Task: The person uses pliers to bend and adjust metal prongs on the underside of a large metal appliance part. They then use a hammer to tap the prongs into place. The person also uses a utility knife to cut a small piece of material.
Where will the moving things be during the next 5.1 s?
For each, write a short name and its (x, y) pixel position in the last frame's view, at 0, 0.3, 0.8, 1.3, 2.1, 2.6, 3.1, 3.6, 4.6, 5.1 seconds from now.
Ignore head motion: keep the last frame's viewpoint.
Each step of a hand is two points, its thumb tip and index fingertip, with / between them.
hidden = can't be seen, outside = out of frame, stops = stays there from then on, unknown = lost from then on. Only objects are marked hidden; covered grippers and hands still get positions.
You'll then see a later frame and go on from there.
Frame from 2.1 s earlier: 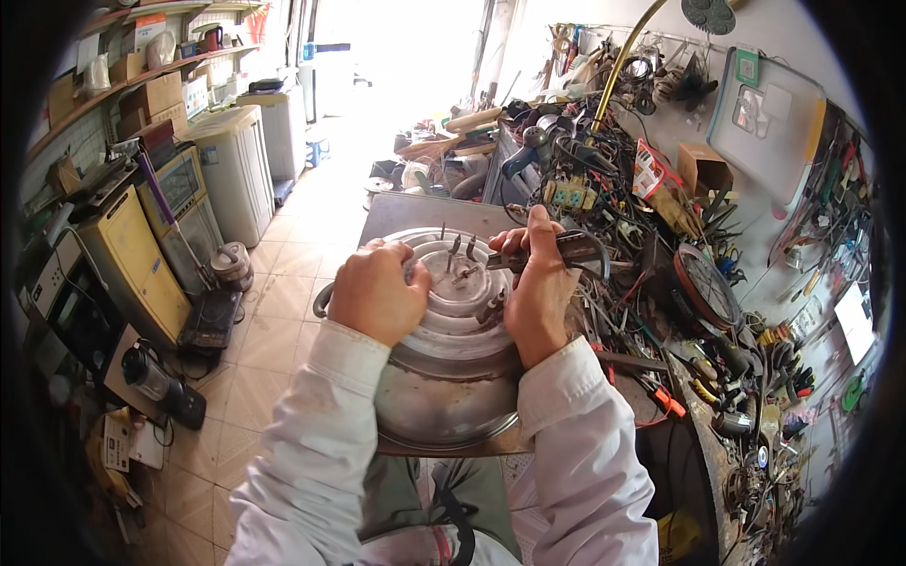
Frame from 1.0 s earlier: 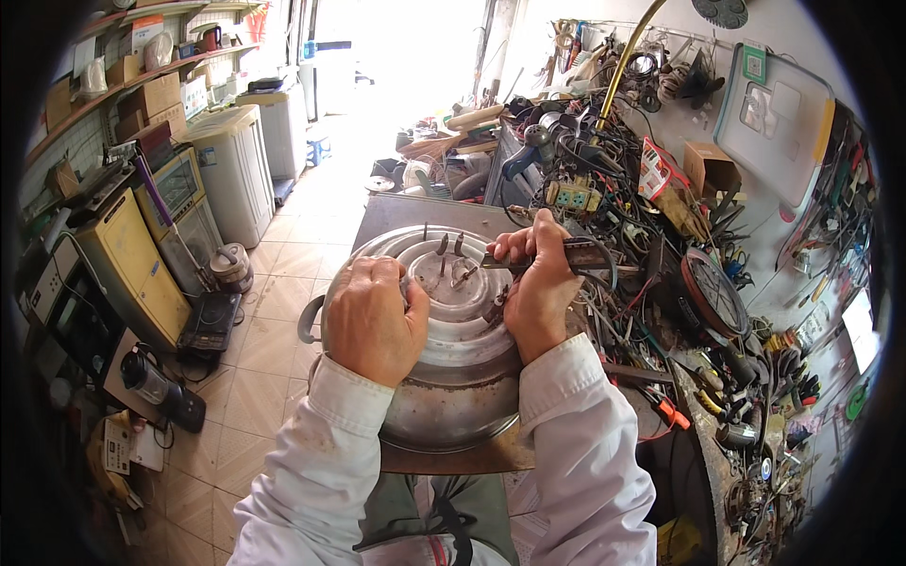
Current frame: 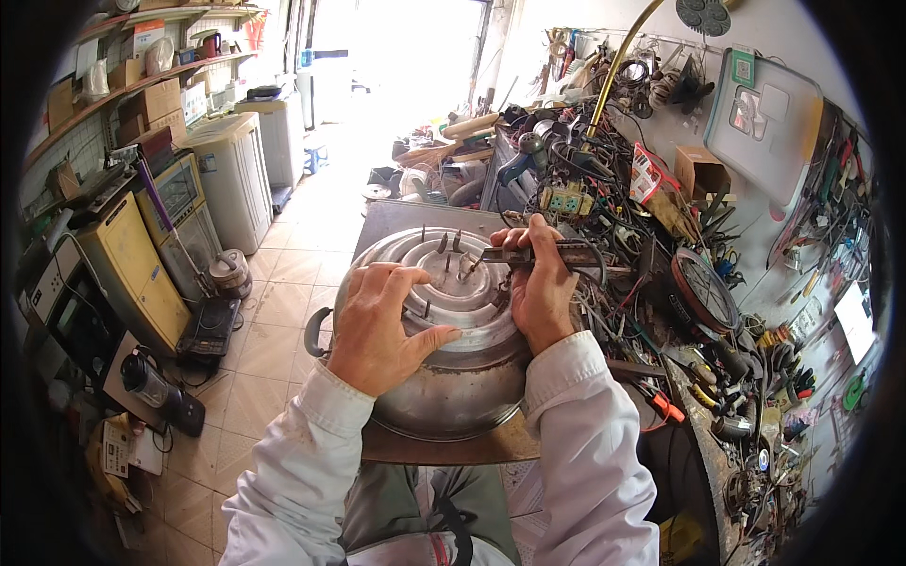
utility knife: (546, 256) (547, 248) (556, 255) (553, 253) (546, 246) (581, 270) (577, 467) (515, 481) (499, 497) (499, 497)
right hand: (538, 217)/(526, 243) (533, 209)/(528, 242) (548, 215)/(540, 248) (542, 216)/(535, 249) (545, 205)/(526, 237) (625, 235)/(580, 254) (631, 451)/(581, 449) (578, 506)/(549, 487) (505, 508)/(485, 507) (504, 505)/(483, 504)

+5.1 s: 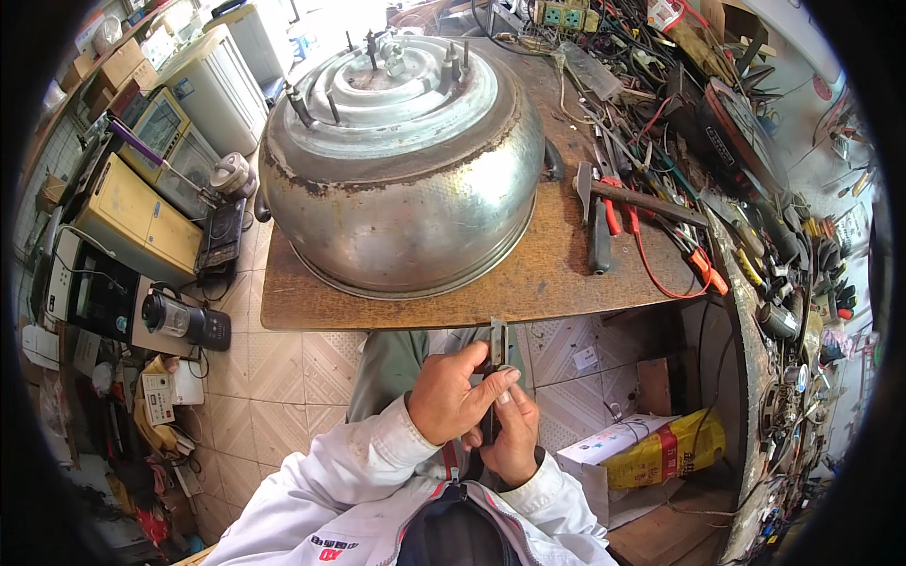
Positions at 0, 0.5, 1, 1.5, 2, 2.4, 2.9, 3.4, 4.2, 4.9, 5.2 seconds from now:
utility knife: (495, 375) (497, 375) (499, 376) (489, 369) (494, 376) (495, 378) (493, 386) (456, 357) (465, 389) (483, 399) (494, 397)
red-handled needle-nose pliers: (613, 201) (613, 201) (613, 201) (613, 201) (613, 201) (613, 201) (613, 201) (613, 201) (616, 189) (616, 169) (715, 108)
left hand: (512, 375)/(482, 379) (510, 372)/(491, 377) (508, 372)/(497, 369) (506, 371)/(505, 350) (512, 372)/(513, 355) (511, 373)/(512, 361) (510, 382)/(513, 370) (469, 346)/(484, 331) (480, 359)/(512, 340) (502, 373)/(531, 351) (512, 377)/(539, 351)
right hand: (502, 386)/(478, 383) (502, 390)/(480, 388) (505, 390)/(480, 388) (482, 402)/(470, 376) (505, 388)/(472, 390) (506, 391)/(477, 390) (500, 392)/(474, 404) (590, 314)/(600, 307) (603, 168)/(628, 172) (603, 149)/(625, 151) (757, 98)/(757, 102)

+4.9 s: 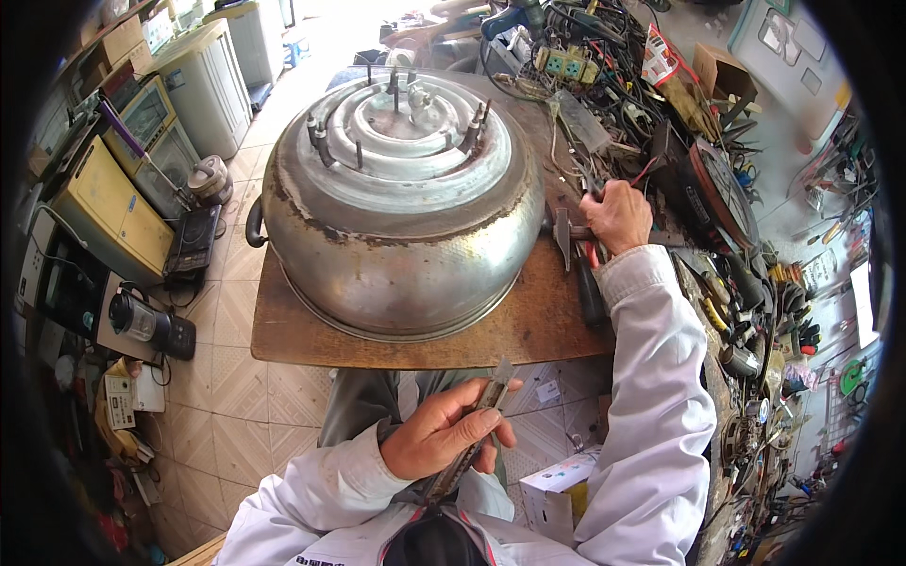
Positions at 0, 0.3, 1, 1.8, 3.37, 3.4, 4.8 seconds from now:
utility knife: (471, 434) (481, 433) (458, 434) (448, 442) (440, 460) stops
red-handled needle-nose pliers: (596, 219) (700, 177) (520, 438) (491, 437) (479, 459) stops
left hand: (491, 412)/(514, 390) (501, 415)/(522, 391) (483, 421)/(490, 406) (474, 429)/(477, 423) (456, 467)/(459, 458) (455, 468)/(457, 460) (448, 458)/(452, 473)
right hand: (587, 200)/(607, 203) (742, 172)/(740, 173) (504, 449)/(520, 426) (483, 448)/(491, 445) (472, 467)/(483, 465) stops

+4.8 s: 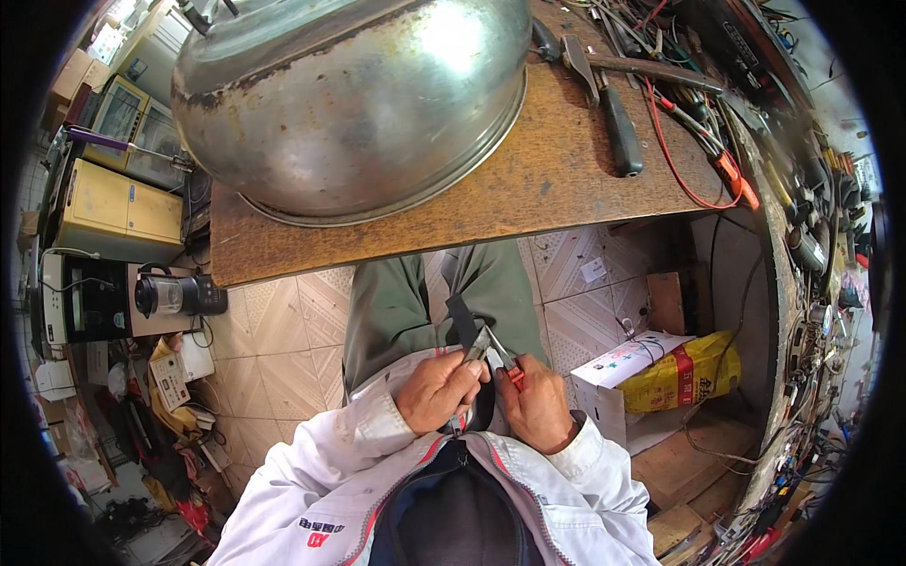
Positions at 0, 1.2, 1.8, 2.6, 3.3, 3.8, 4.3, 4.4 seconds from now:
utility knife: (466, 375) (465, 386) (464, 388) (461, 391) (455, 385) (458, 376) (435, 356) (422, 358)
red-handled needle-nose pliers: (511, 368) (507, 376) (507, 380) (515, 381) (602, 317) (432, 354) (155, 109) (180, 89)
left hand: (474, 366)/(482, 382) (472, 360)/(483, 376) (480, 354)/(500, 351) (468, 352)/(490, 356) (470, 358)/(487, 366) (482, 373)/(492, 373) (442, 349)/(461, 344) (428, 347)/(445, 350)
right hand: (502, 373)/(516, 375) (497, 383)/(510, 385) (493, 386)/(507, 390) (491, 395)/(493, 407) (571, 335)/(575, 348) (437, 371)/(454, 358) (201, 69)/(215, 59) (225, 55)/(238, 45)

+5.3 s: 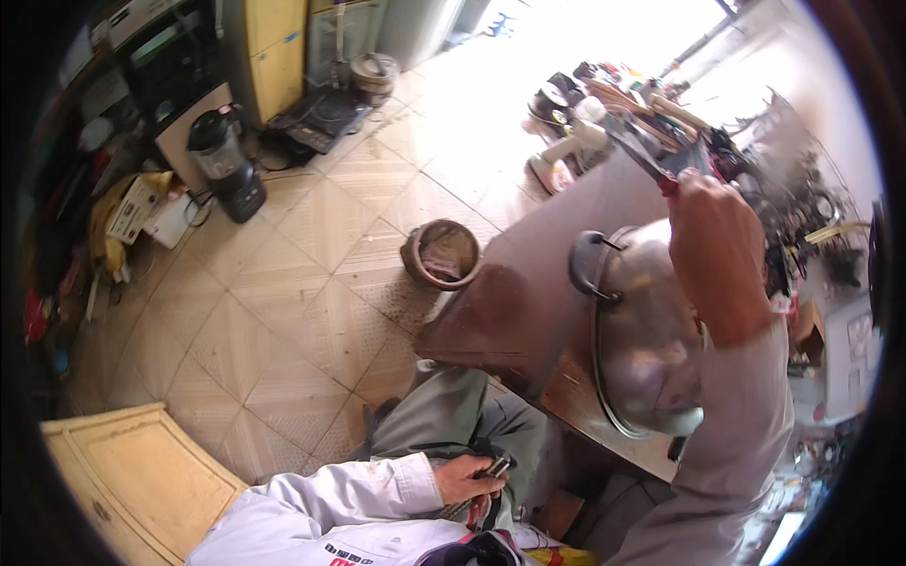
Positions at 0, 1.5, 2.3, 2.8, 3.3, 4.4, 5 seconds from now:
utility knife: (486, 478) (636, 489) (671, 472) (733, 490) (794, 333) (784, 325) (779, 322)
red-handled needle-nose pliers: (662, 178) (710, 466) (710, 466) (710, 466) (710, 466) hidden hidden
left hand: (501, 483)/(505, 481) (663, 504)/(674, 453) (687, 467)/(692, 431) (721, 495)/(719, 464) (743, 283)/(728, 235) (734, 285)/(720, 276) (737, 285)/(719, 276)
right hand: (682, 206)/(687, 203) (597, 513)/(611, 492) (660, 507)/(669, 474) (734, 502)/(739, 471) (801, 308)/(793, 306) (790, 305)/(775, 297) (783, 297)/(771, 295)

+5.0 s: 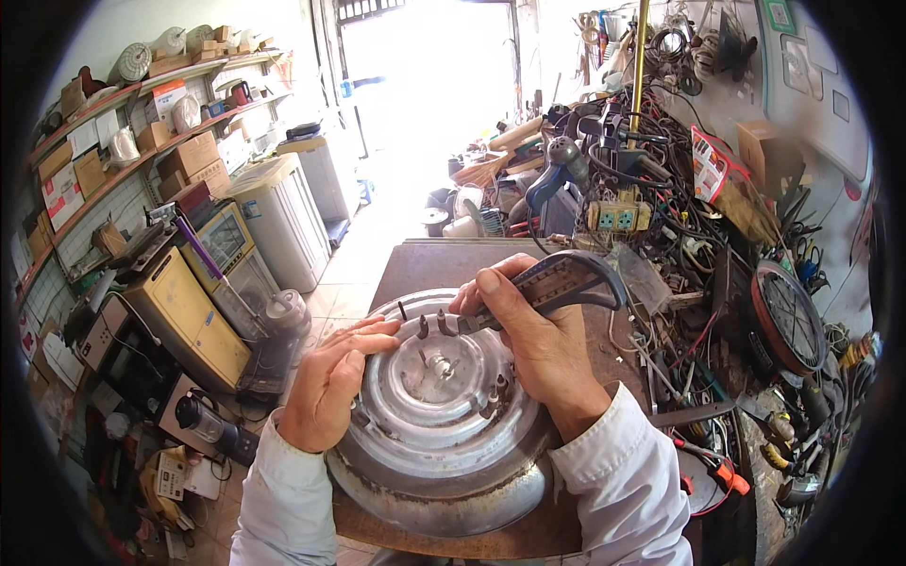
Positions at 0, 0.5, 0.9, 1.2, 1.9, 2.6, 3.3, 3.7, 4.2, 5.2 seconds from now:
utility knife: (542, 290) (538, 297) (540, 284) (540, 285) (538, 290) (549, 297) (553, 301) (551, 309) (554, 309) (571, 317)
right hand: (486, 274)/(477, 288) (486, 267)/(480, 291) (493, 255)/(486, 279) (499, 255)/(479, 282) (491, 254)/(482, 286) (498, 258)/(491, 287) (509, 259)/(492, 295) (509, 266)/(492, 297) (515, 267)/(496, 293) (529, 274)/(517, 304)

